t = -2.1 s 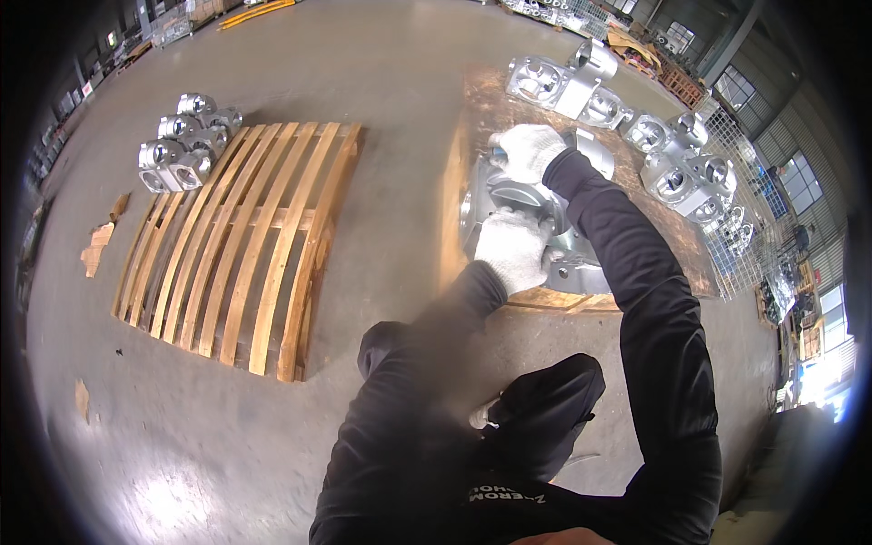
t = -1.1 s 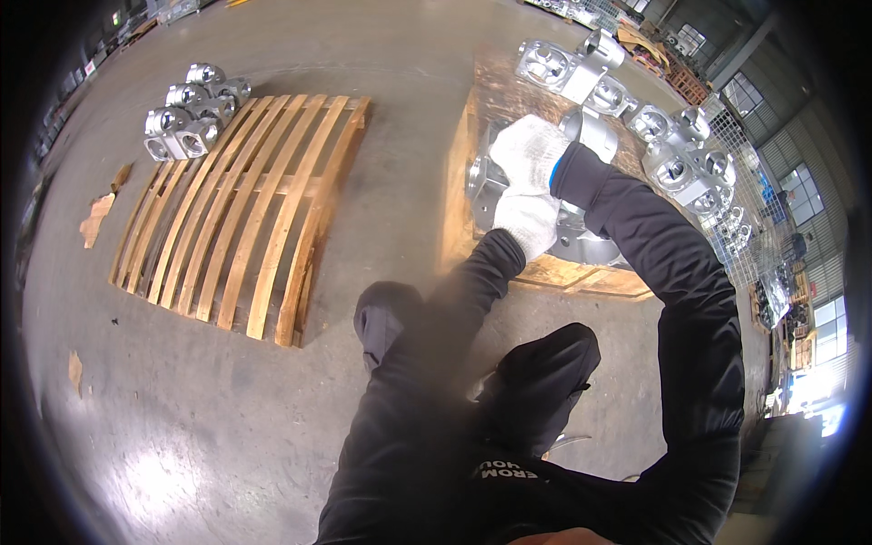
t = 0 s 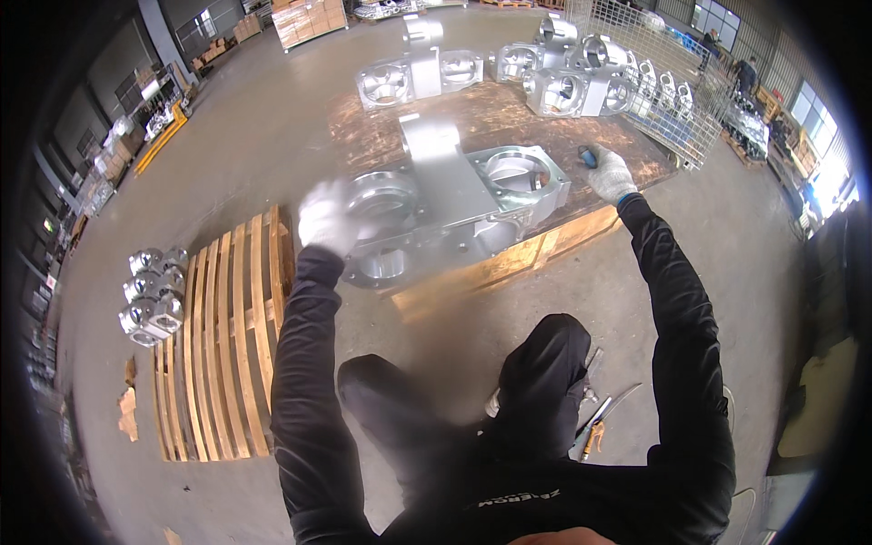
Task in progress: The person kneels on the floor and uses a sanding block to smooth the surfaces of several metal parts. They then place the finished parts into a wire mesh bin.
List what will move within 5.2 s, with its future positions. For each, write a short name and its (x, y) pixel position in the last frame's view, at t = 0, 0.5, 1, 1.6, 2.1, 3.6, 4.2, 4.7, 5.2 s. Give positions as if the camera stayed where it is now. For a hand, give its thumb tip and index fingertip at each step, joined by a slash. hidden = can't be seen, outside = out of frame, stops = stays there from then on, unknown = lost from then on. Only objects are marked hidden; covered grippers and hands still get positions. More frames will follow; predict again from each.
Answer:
large silver metal casting: (447, 202) (446, 205) (423, 192) (476, 189) (446, 203) (478, 206) (486, 195) (471, 197) (444, 204)
blue-handled deburring tool: (587, 158) (553, 138) (513, 112) (549, 161) (579, 208) hidden (522, 253) (569, 211) (534, 278)
left hand: (357, 213)/(341, 183) (337, 238)/(336, 236) (332, 259)/(331, 258) (318, 193)/(323, 189) (311, 245)/(310, 250) (470, 113)/(456, 110) (463, 116)/(456, 112) (471, 125)/(447, 96) (375, 100)/(367, 98)
right hand: (577, 159)/(582, 150) (543, 140)/(544, 149) (507, 109)/(511, 124) (586, 194)/(578, 191) (572, 200)/(578, 194) (503, 213)/(511, 206) (520, 245)/(519, 247) (570, 201)/(563, 202) (528, 285)/(534, 269)

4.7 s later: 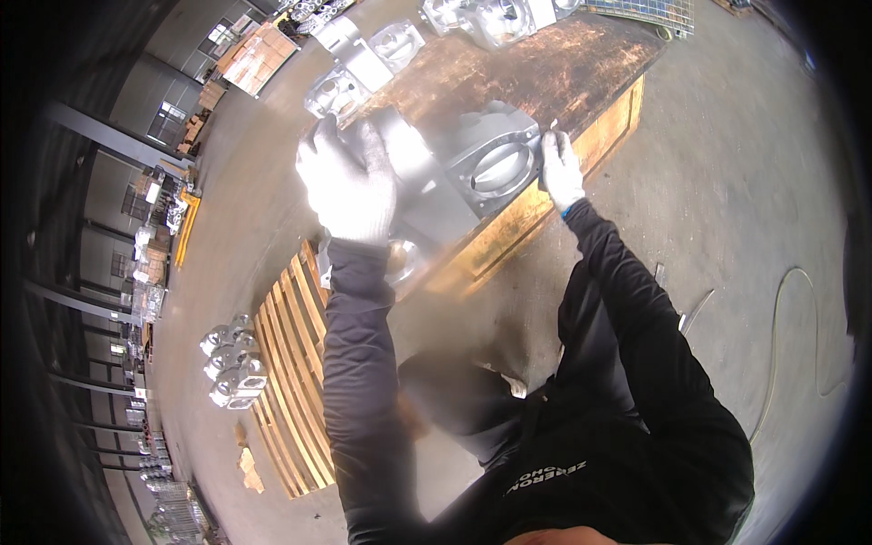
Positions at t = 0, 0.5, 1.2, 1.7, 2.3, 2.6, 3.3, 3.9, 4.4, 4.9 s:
large silver metal casting: (429, 184) (416, 197) (419, 199) (416, 200) (403, 203) (399, 205) (407, 203) (411, 195) (407, 217) (396, 190)
blue-handled deburring tool: (556, 142) (544, 229) (510, 259) (534, 205) (449, 185) (398, 166) (430, 149) (458, 135) (506, 196) (460, 288)
left hand: (370, 129)/(333, 117) (299, 143)/(296, 142) (294, 140)/(294, 138) (294, 141)/(294, 140) (305, 134)/(301, 135) (303, 132)/(300, 135) (306, 133)/(301, 132) (302, 139)/(283, 142) (299, 150)/(293, 151) (318, 120)/(280, 117)
right hand: (550, 132)/(546, 134) (540, 240)/(540, 220) (502, 266)/(508, 257) (525, 212)/(520, 205) (443, 197)/(435, 170) (394, 177)/(393, 160) (349, 164)/(367, 149) (438, 154)/(450, 134) (494, 201)/(495, 194) (457, 296)/(456, 271)

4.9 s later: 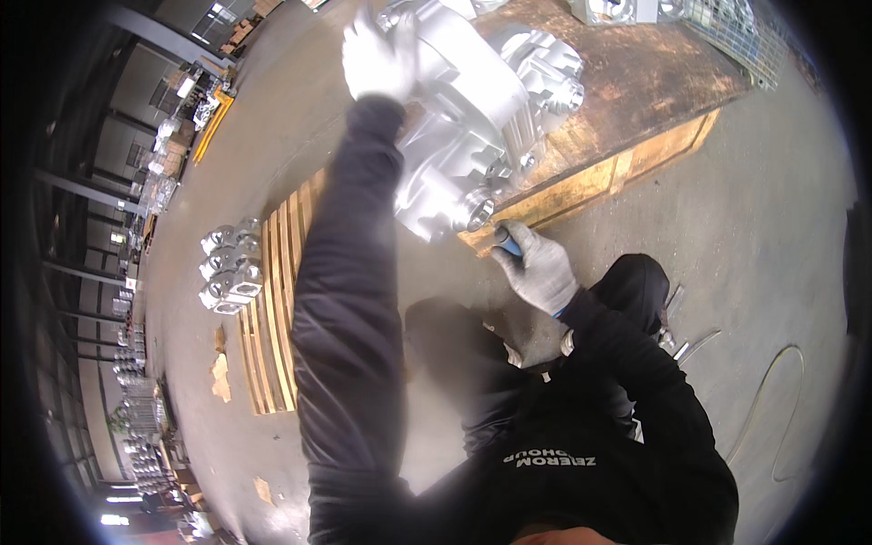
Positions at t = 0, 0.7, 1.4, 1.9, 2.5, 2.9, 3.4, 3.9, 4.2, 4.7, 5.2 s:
large silver metal casting: (470, 123) (475, 124) (479, 118) (494, 126) (494, 126) (494, 112) (493, 123) (492, 123) (490, 119) (525, 101) (507, 106)
blue-handled deburring tool: (507, 243) (484, 242) (489, 250) (562, 184) (565, 180) (566, 194) (620, 150) (625, 128) (603, 159) (631, 96) (610, 200)
left hand: (407, 26)/(364, 13) (422, 129)/(407, 137) (428, 134)/(415, 138) (426, 127)/(421, 131) (426, 128)/(419, 132) (423, 127)/(417, 132) (420, 128)/(419, 129) (419, 130)/(419, 129) (410, 125)/(407, 123) (494, 24)/outside (456, 19)/outside
right hand: (500, 250)/(507, 224) (484, 247)/(492, 246) (490, 254)/(493, 240) (558, 189)/(561, 175) (553, 183)/(560, 178) (559, 195)/(561, 180) (615, 149)/(619, 141) (614, 131)/(616, 124) (596, 164)/(600, 149) (620, 84)/(618, 89) (606, 211)/(610, 181)

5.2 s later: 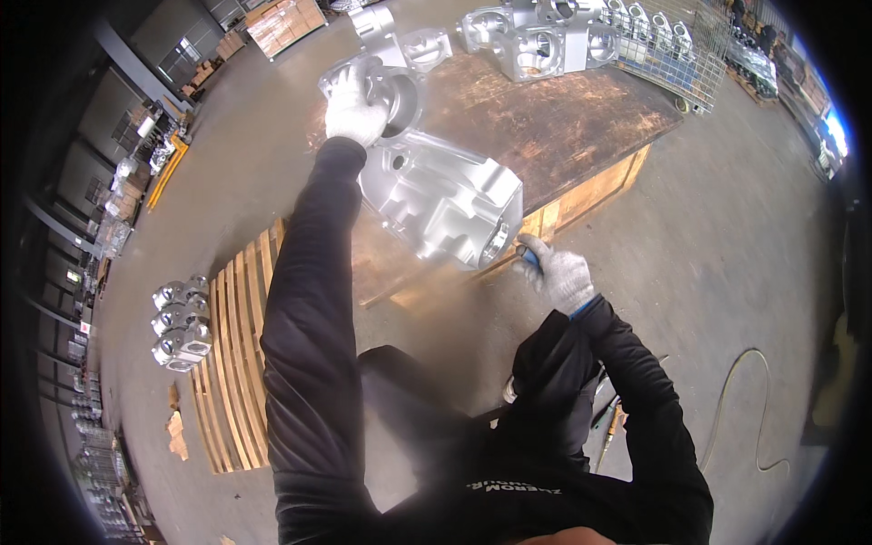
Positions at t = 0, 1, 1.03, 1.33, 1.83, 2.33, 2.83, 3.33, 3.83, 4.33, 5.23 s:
large silver metal casting: (425, 177) (428, 182) (427, 182) (424, 178) (420, 183) (414, 190) (418, 181) (424, 181) (391, 213) (386, 208) (395, 223)
blue-handled deburring tool: (529, 256) (536, 230) (535, 237) (523, 271) (441, 121) (445, 100) (449, 79) (517, 162) (440, 175) (429, 174) hidden
left hand: (379, 93)/(376, 63) (379, 90)/(379, 61) (379, 90)/(379, 61) (389, 84)/(373, 62) (376, 74)/(378, 62) (367, 68)/(369, 64) (367, 72)/(376, 67) (398, 84)/(385, 62) (362, 102)/(355, 82) (358, 98)/(359, 85) (418, 188)/(420, 163)
right hand: (525, 267)/(528, 238) (527, 234)/(515, 224) (525, 236)/(513, 225) (514, 262)/(514, 247) (436, 124)/(442, 113) (397, 145)/(409, 137) (438, 89)/(444, 80) (490, 137)/(502, 135) (439, 186)/(430, 163) (446, 181)/(423, 161) (486, 270)/(475, 252)

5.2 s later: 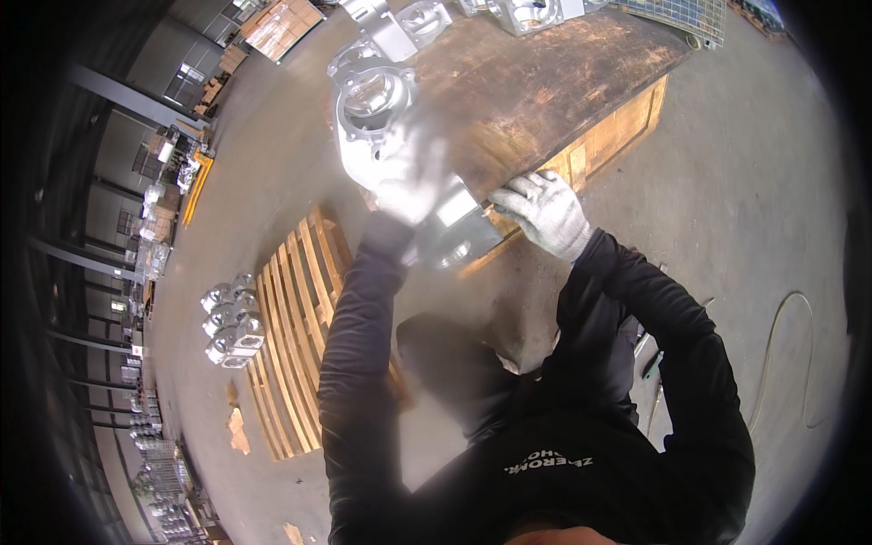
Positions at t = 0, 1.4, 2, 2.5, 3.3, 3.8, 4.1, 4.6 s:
large silver metal casting: (416, 177) (438, 183) (441, 178) (431, 197) (451, 171) (468, 128) stops
blue-handled deburring tool: hidden (490, 245) (485, 250) (498, 299) (528, 255) (544, 190) (540, 188) (528, 216)
left hand: (433, 141)/(429, 118) (472, 234)/(475, 235) (469, 236)/(472, 239) (482, 227)/(470, 234) (471, 157)/(480, 146) (509, 84)/(484, 104) (509, 84)/(485, 106) (516, 83)/(491, 104)
right hand: (513, 212)/(499, 196) (479, 250)/(483, 244) (481, 254)/(484, 245) (491, 305)/(498, 295) (515, 237)/(511, 236) (539, 193)/(544, 185) (536, 188)/(543, 179) (530, 214)/(535, 206)

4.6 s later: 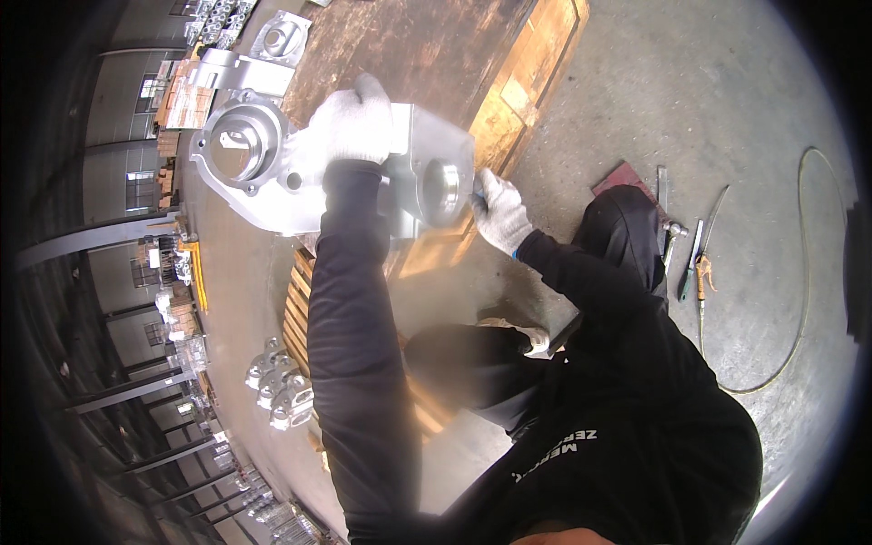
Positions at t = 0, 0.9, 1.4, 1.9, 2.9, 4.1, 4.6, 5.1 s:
blue-handled deburring tool: (477, 199) (534, 149) (568, 120) hidden hidden hidden hidden hidden
maroon abrasive pad: (625, 188) (625, 188) (625, 188) (625, 188) (618, 113) (470, 266) (452, 305) (466, 184)
left hand: (367, 76)/(361, 112) (374, 76)/(368, 104) (376, 82)/(356, 99) (337, 97)/(325, 108) (574, 205)/(490, 158) (476, 294)/(476, 280) (461, 312)/(464, 283) (362, 152)/(338, 130)
right hand: (479, 195)/(480, 184) (501, 190)/(472, 166) (564, 134)/(562, 119) (671, 276)/(685, 268) (706, 117)/(699, 102) (479, 264)/(479, 236) (493, 301)/(465, 253) (516, 184)/(477, 184)

